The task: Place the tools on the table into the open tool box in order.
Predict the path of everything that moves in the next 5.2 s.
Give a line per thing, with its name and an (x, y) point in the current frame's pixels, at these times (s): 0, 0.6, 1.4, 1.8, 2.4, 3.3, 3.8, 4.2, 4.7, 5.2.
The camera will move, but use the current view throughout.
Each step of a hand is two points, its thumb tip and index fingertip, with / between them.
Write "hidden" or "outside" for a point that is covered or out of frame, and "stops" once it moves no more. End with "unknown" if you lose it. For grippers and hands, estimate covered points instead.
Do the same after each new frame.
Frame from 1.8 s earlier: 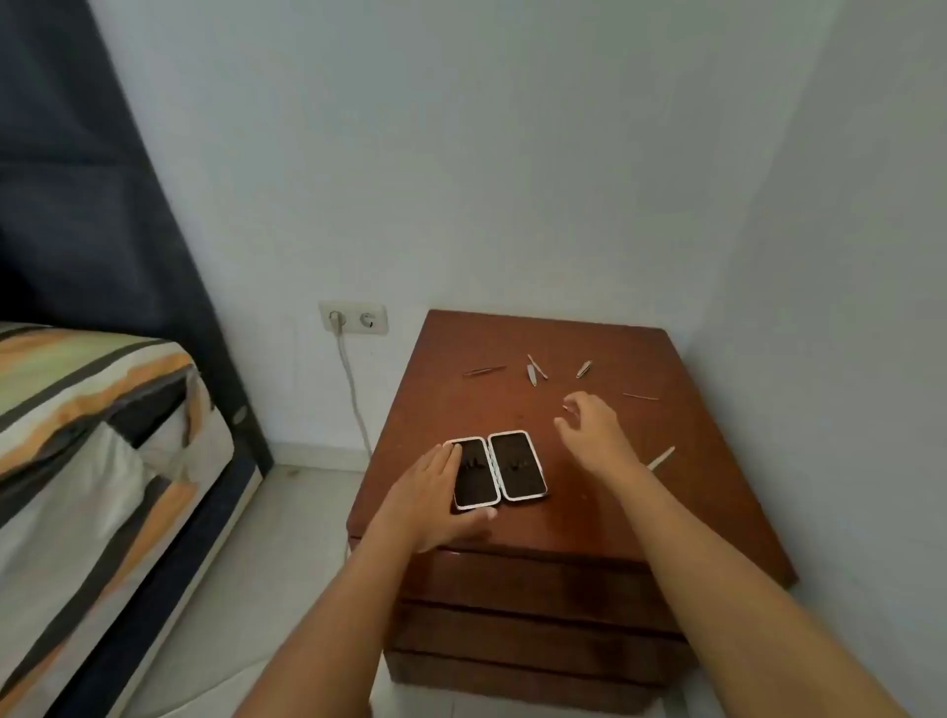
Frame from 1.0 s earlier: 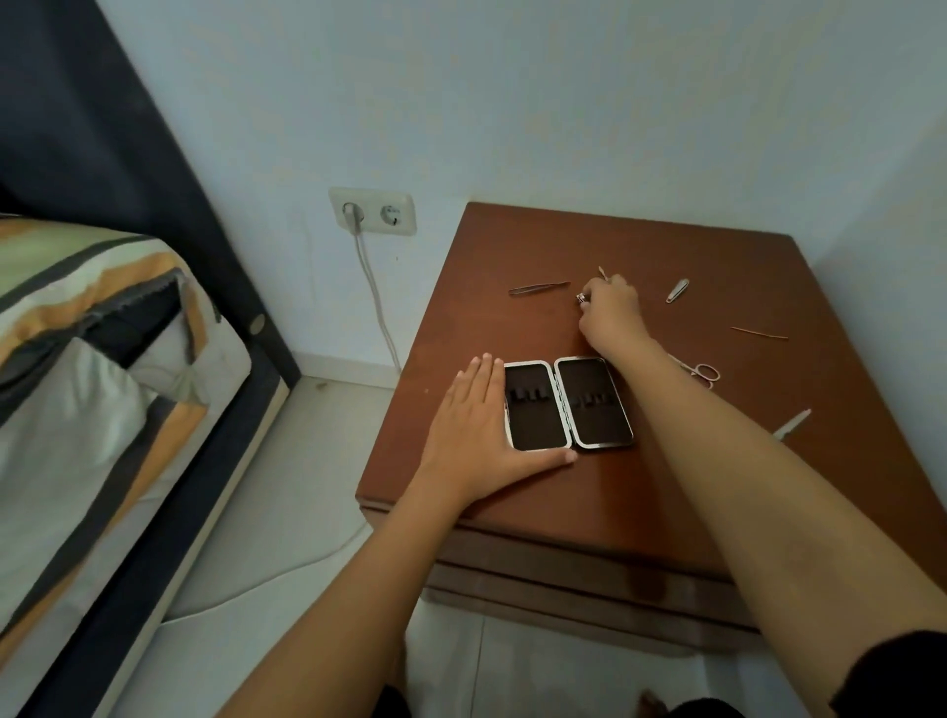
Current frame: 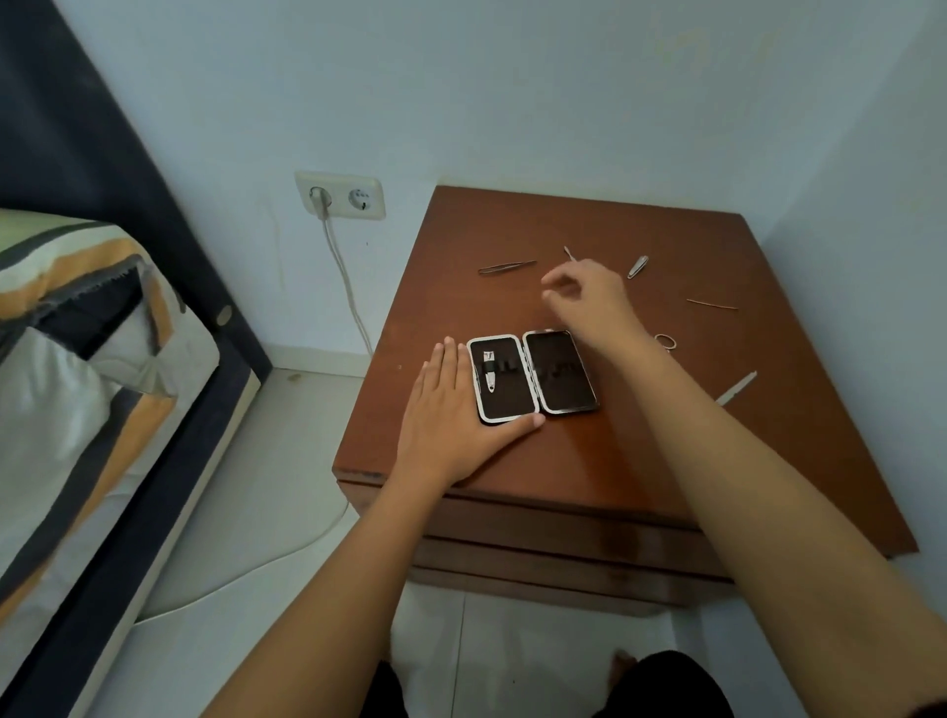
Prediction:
slanted nail clipper: (638, 266) (632, 273) (505, 351) (511, 357) (521, 379) stops
small scissors: (660, 340) (660, 340) (660, 340) (660, 340) (660, 340) (572, 377) (539, 418) (529, 416) (518, 401) (518, 401)
metal tweezers: (506, 268) (506, 268) (506, 268) (506, 268) (506, 268) (506, 268) (506, 268) (506, 268) (506, 268) (512, 289)
left hand: (539, 414)/(463, 334) (543, 413)/(465, 332) (542, 413)/(465, 332) (540, 413)/(465, 334) (541, 415)/(465, 335) (532, 415)/(476, 346) (519, 433)/(478, 360) stops
right hand: (547, 294)/(540, 287) (632, 271)/(625, 269) (498, 331)/(503, 330) (503, 335)/(503, 332) (540, 350)/(533, 328) (576, 385)/(588, 411) (551, 420)/(552, 432) (539, 423)/(533, 416) (554, 330)/(539, 316) (515, 288)/(511, 291)

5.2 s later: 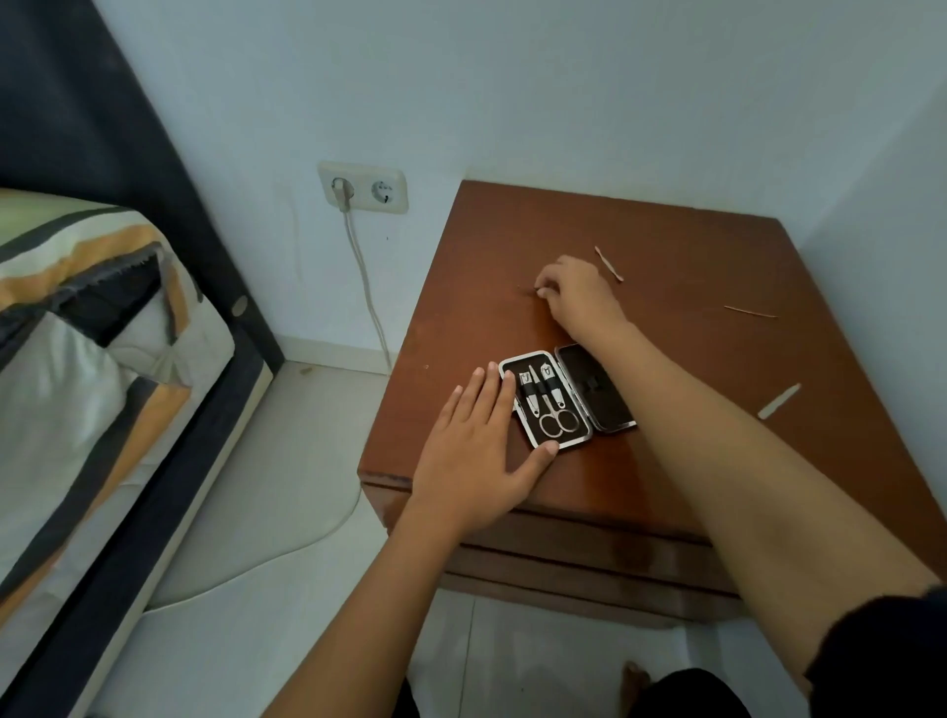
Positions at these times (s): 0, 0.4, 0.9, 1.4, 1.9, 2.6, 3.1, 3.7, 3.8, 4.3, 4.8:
metal tweezers: (542, 289) (607, 307) (596, 345) (585, 352) (599, 375) (602, 391) stops
flat nail file: (778, 401) (778, 401) (778, 401) (778, 401) (778, 401) (751, 409) (735, 429) (638, 407) (609, 422) (593, 406) (593, 401)
left hand: (554, 441)/(510, 360) (580, 435)/(507, 352) (577, 438)/(505, 355) (577, 435)/(505, 354) (578, 440)/(505, 356) (575, 438)/(507, 358) stops
right hand: (544, 288)/(539, 291) (598, 312)/(606, 284) (613, 353)/(585, 316) (572, 341)/(567, 320) (599, 387)/(593, 357) (756, 444)/(740, 420) (754, 440)/(763, 453) (658, 431)/(660, 432) (627, 432)/(622, 433) (608, 424)/(600, 408) (607, 442)/(601, 414)

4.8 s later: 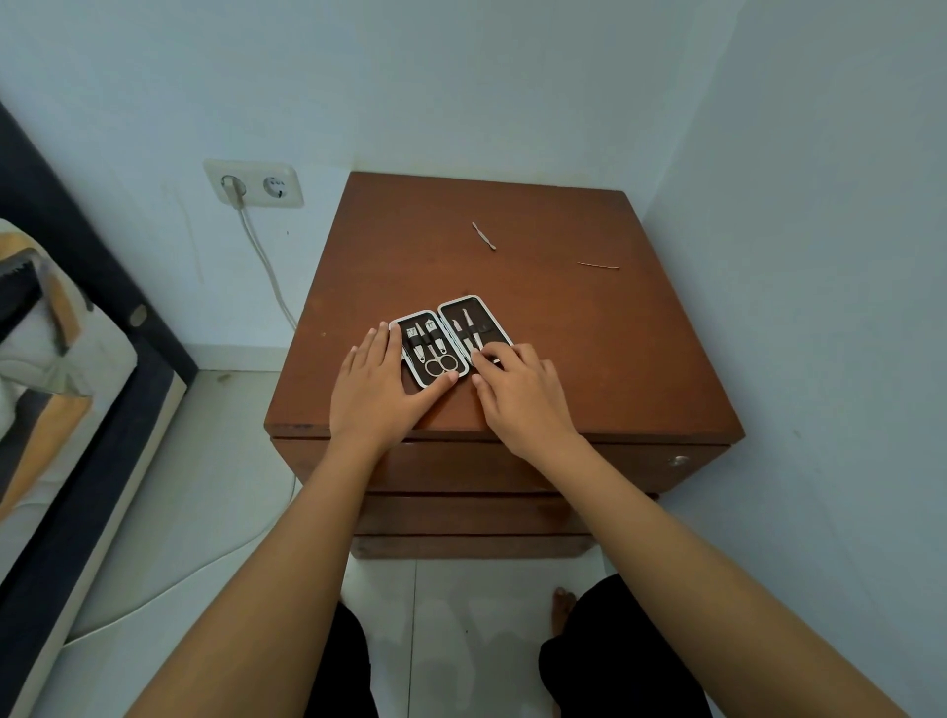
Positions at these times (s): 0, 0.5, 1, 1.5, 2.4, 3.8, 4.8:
metal cuticle tool: (484, 235) (484, 235) (483, 235) (528, 317) (512, 339) (496, 337) (488, 327)
right hand: (479, 373)/(476, 354) (510, 314)/(509, 292) (475, 270)/(487, 245) (542, 348)/(539, 323) (530, 352)/(526, 355) (508, 361)/(509, 340) (541, 278)/(572, 256)

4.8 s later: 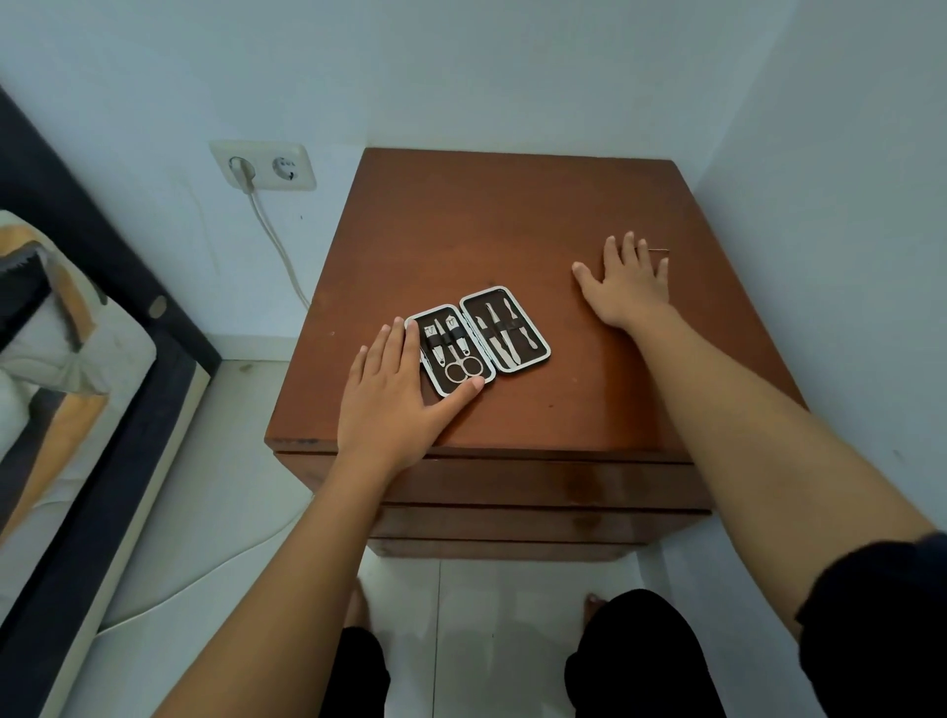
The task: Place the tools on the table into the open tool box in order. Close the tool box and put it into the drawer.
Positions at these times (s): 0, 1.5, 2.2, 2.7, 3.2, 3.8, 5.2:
checkered manicure case: (478, 338) (478, 338) (478, 338) (478, 338) (478, 338) (478, 337) (521, 357)
thin metal ear pick: (651, 249) (564, 339) (520, 335) (513, 327) (512, 328) (511, 330) hidden
left hand: (475, 379)/(409, 312) (475, 380)/(410, 316) (476, 380)/(409, 316) (475, 379)/(409, 315) (477, 380)/(410, 316) (483, 375)/(416, 310) (441, 377)/(421, 351)
right hand: (579, 264)/(614, 237) (575, 339)/(572, 352) (534, 342)/(528, 346) (523, 353)/(516, 322) (523, 361)/(523, 339) (548, 337)/(554, 362) (638, 387)/(635, 367)

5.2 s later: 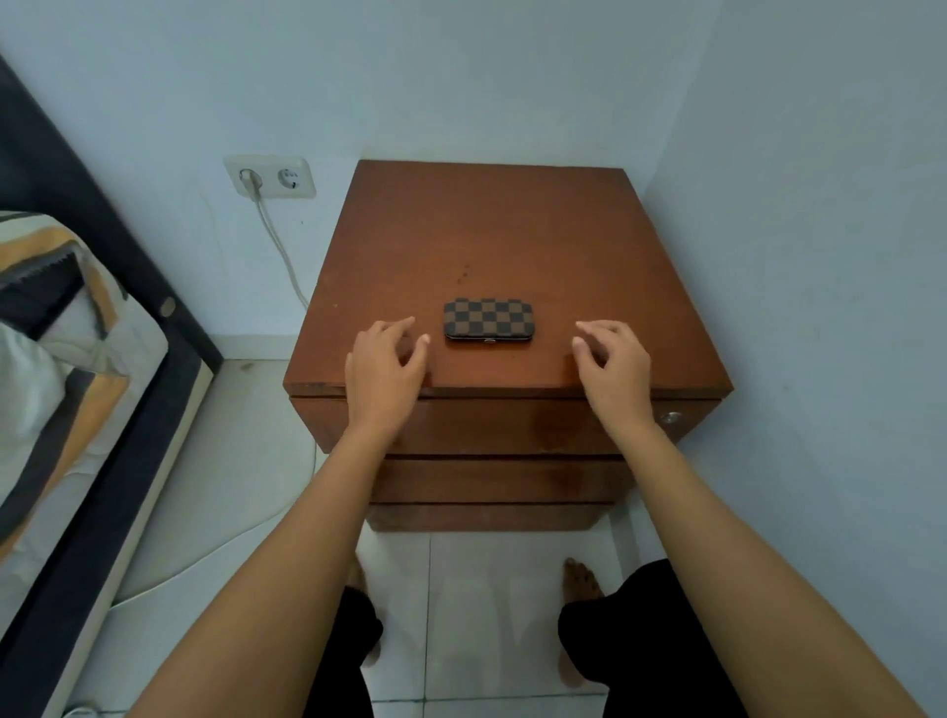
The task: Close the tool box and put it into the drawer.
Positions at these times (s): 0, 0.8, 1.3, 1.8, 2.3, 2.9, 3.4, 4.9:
checkered manicure case: (488, 320) (488, 320) (488, 320) (488, 320) (482, 320) (488, 452) (512, 503) hidden
wooden drawer with lock: (502, 426) (497, 473) (505, 611) (514, 620) (514, 620) (514, 620) (514, 620) (505, 450)
left hand: (423, 330)/(408, 314) (284, 444)/(278, 437) (228, 629)/(206, 598) (343, 432)/(302, 397) (428, 338)/(399, 298) (425, 344)/(398, 307) (427, 392)/(396, 350) (452, 434)/(430, 387)
right hand: (579, 336)/(577, 323) (737, 444)/(734, 441) (817, 621)/(818, 597) (683, 458)/(685, 417) (463, 338)/(467, 284) (459, 487)/(468, 415) (497, 515)/(496, 459) (550, 433)/(557, 396)

